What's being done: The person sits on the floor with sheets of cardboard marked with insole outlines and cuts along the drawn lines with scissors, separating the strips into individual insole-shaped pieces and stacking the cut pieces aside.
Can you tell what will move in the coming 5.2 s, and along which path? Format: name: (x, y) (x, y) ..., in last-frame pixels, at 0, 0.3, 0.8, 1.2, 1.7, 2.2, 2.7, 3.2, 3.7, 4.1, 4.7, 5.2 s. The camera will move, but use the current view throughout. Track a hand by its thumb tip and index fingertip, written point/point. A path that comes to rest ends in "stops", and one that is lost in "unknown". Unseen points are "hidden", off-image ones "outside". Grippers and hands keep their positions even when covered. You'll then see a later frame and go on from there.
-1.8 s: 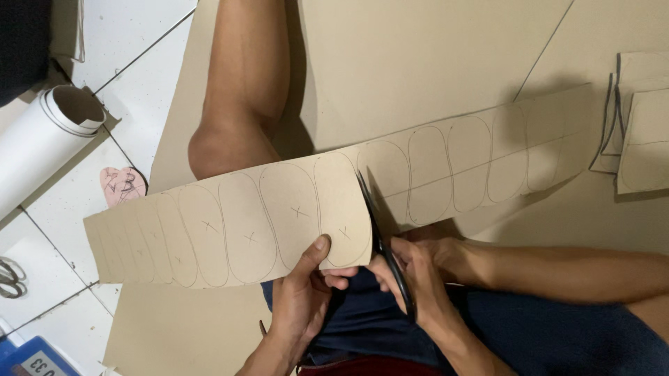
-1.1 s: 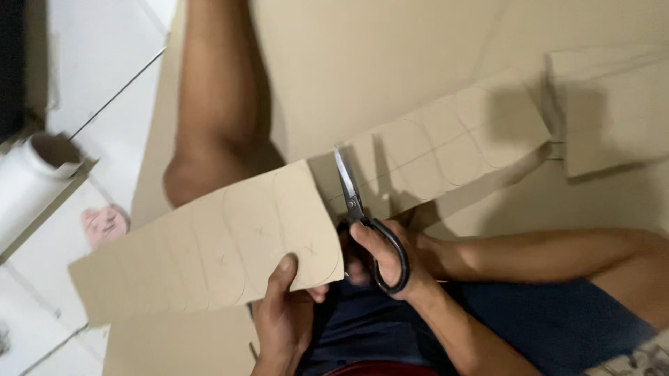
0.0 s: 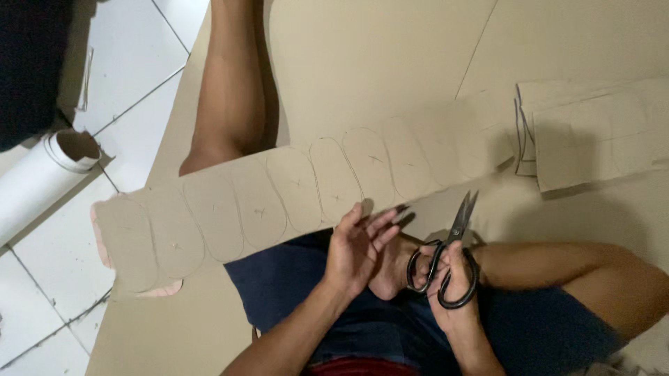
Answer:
black-handled scissors: (450, 251) (429, 274) (384, 260) (382, 268) (382, 274) (387, 272) (387, 269) (393, 277) (385, 264) (384, 267) (384, 251) (368, 226)
long cardboard strip with X-marked insoles: (287, 193) (289, 190) (316, 189) (316, 195) (327, 197) (327, 207) (332, 206) (304, 219) (283, 229) (284, 230) (229, 240) (231, 238)
cardboard piece with four X-marked insoles: hidden hidden hidden hidden hidden hidden hidden hidden (454, 203) (449, 204) (441, 195) (430, 182)
left hand: (356, 206)/(372, 208) (329, 208)/(348, 201) (347, 213)/(351, 202) (344, 224)/(345, 210) (324, 226)/(340, 224) (325, 241)/(341, 234) (322, 238)/(335, 232) (315, 246)/(324, 238) (322, 254)/(332, 247) (321, 255)/(334, 251) (324, 256)/(338, 258) (301, 248)/(316, 244)
right hand: (459, 243)/(427, 250) (427, 277)/(408, 286) (380, 257)/(360, 262) (370, 273)/(364, 270) (366, 286)/(373, 293) (373, 281)/(368, 277) (370, 287)/(377, 284) (386, 292)/(379, 303) (372, 271)/(381, 285) (374, 276)/(374, 289) (374, 256)/(373, 264) (366, 235)/(365, 258)

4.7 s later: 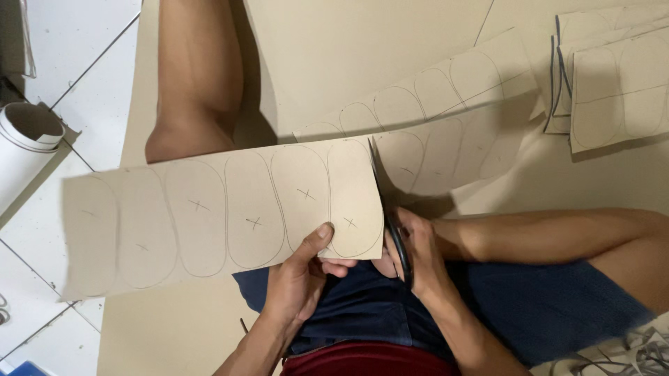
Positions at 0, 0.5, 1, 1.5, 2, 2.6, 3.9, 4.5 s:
black-handled scissors: (389, 217) (372, 191) (601, 171) (571, 172) (530, 163) (554, 170) (515, 279) (583, 222)
long cardboard strip with X-marked insoles: (225, 214) (226, 213) (400, 187) (401, 168) (398, 142) (413, 35) (534, 60) (234, 21)
cardboard piece with four X-marked insoles: (450, 155) (438, 140) hidden hidden hidden hidden hidden hidden
stack of marked cardboard strips: (619, 84) (619, 84) (619, 84) (619, 84) (619, 84) (619, 84) (494, 82) (289, 80)
left hand: (326, 226)/(341, 226) (301, 218)/(318, 213) (261, 237)/(282, 215) (300, 203)/(302, 182) (305, 154)/(290, 140) (243, 124)/(238, 78) (426, 77)/(429, 63) (166, 165)/(166, 118)
right hand: (379, 223)/(377, 230) (369, 201)/(369, 224) (563, 201)/(560, 188) (542, 164)/(543, 163) (500, 161)/(514, 154) (539, 151)/(522, 153) (500, 265)/(493, 247) (548, 222)/(540, 206)

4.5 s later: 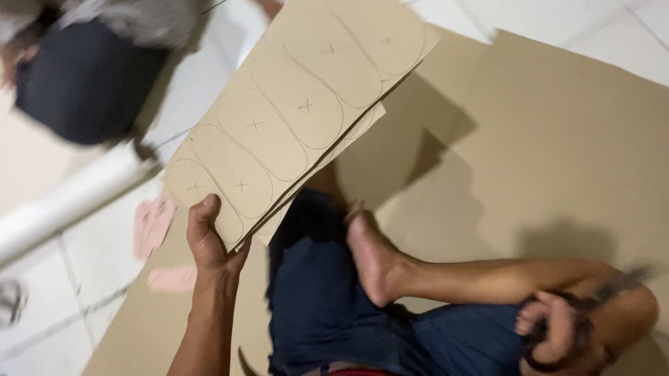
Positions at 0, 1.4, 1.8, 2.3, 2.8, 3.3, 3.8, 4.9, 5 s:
black-handled scissors: (577, 311) hidden outside outside outside outside outside outside outside
long cardboard strip with X-marked insoles: (293, 110) hidden hidden (216, 294) stops
stack of marked cardboard strips: (319, 157) hidden hidden (278, 222) (278, 222) hidden hidden hidden hidden
right hand: (544, 308)/(534, 294) (376, 225)/(386, 202) (421, 228)/(436, 206) (486, 215)/(480, 202) outside outside outside outside outside

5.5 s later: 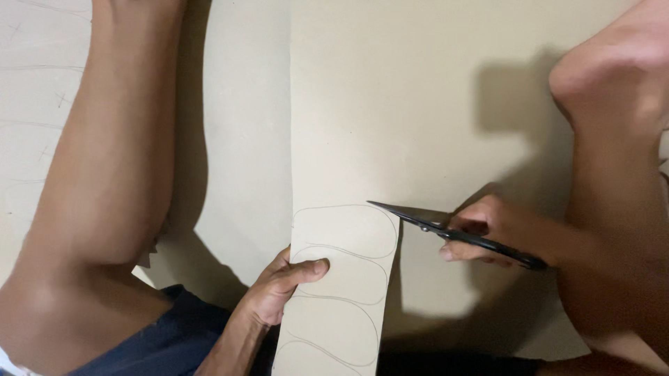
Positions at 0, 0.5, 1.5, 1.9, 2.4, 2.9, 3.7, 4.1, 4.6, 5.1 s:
black-handled scissors: (444, 232) (453, 229) (456, 213) (466, 217) (467, 209) (465, 207) (463, 199) (451, 200) (457, 178) (635, 194)
short cardboard strip with plain insole outlines: (337, 292) (349, 294) (358, 291) (363, 293) (365, 291) (365, 292) (364, 293) (362, 293) (358, 307) (400, 306)
left hand: (324, 264)/(336, 248) (334, 271)/(346, 247) (344, 270)/(353, 249) (349, 273)/(360, 250) (354, 272)/(372, 245) (357, 272)/(379, 245) (361, 270)/(389, 240) (362, 272)/(394, 241) (366, 265)/(393, 224) (307, 276)/(342, 240)
right hand: (445, 253)/(465, 256) (448, 255)/(481, 253) (448, 242)/(491, 237) (463, 244)/(508, 236) (460, 242)/(497, 230) (463, 233)/(493, 228) (461, 223)/(491, 221) (456, 211)/(490, 215) (466, 192)/(474, 204) (570, 203)/(531, 197)

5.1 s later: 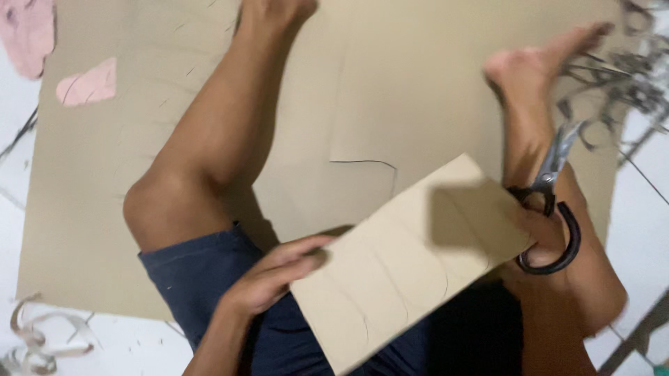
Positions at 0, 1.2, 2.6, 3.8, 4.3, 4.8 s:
black-handled scissors: (546, 193) (429, 186) (433, 170) (368, 202) (367, 199) (351, 208)
long cardboard strip with X-marked insoles: (172, 78) hidden (199, 19) (286, 103) (307, 59) (287, 83)
stack of marked cardboard strips: hidden hidden (252, 67) (308, 126) (323, 119) (312, 106)
short cardboard strip with plain insole outlines: (408, 261) (155, 175) (391, 62) stops
left hand: (319, 261)/(342, 241) (125, 294)/(134, 240) (166, 160)/(183, 130) (221, 138)/(212, 134) (212, 111)/(214, 95) (248, 142)/(207, 133)
right hand: (508, 204)/(482, 205) (412, 209)/(402, 186) (394, 185)/(398, 173) (347, 205)/(343, 206) (346, 203)/(344, 205) (337, 222)/(339, 208)

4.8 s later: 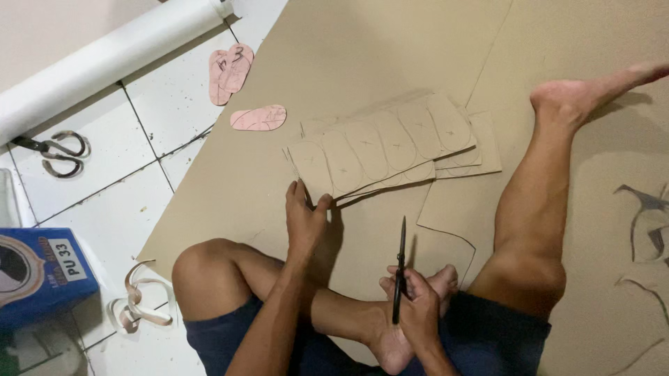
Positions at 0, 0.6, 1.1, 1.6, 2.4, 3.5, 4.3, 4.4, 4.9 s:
black-handled scissors: (399, 272) (409, 311) (407, 315) (403, 333) (403, 342) (390, 334) (395, 323) (389, 319) (416, 279)
long cardboard strip with X-marked insoles: (382, 148) (382, 162) (431, 182) (426, 211) (436, 249) (395, 274) (334, 320) (330, 315) (256, 192)
cardboard piece with four X-marked insoles: hidden hidden hidden hidden hidden (470, 257) (485, 260) (475, 257) (446, 236)
left hand: (330, 186)/(298, 169) (345, 195)/(352, 193) (327, 249)/(324, 217) (322, 272)/(318, 238) (316, 298)/(320, 265) (312, 297)/(316, 266) (320, 310)/(327, 279) (320, 309)/(327, 280) (218, 189)/(210, 177)
right hand: (382, 281)/(387, 269) (405, 316)/(392, 321) (411, 334)/(381, 301) (387, 351)/(382, 317) (384, 371)/(394, 364) (378, 341)/(368, 334) (379, 331)/(368, 324) (380, 322)/(368, 320) (408, 284)/(403, 295)

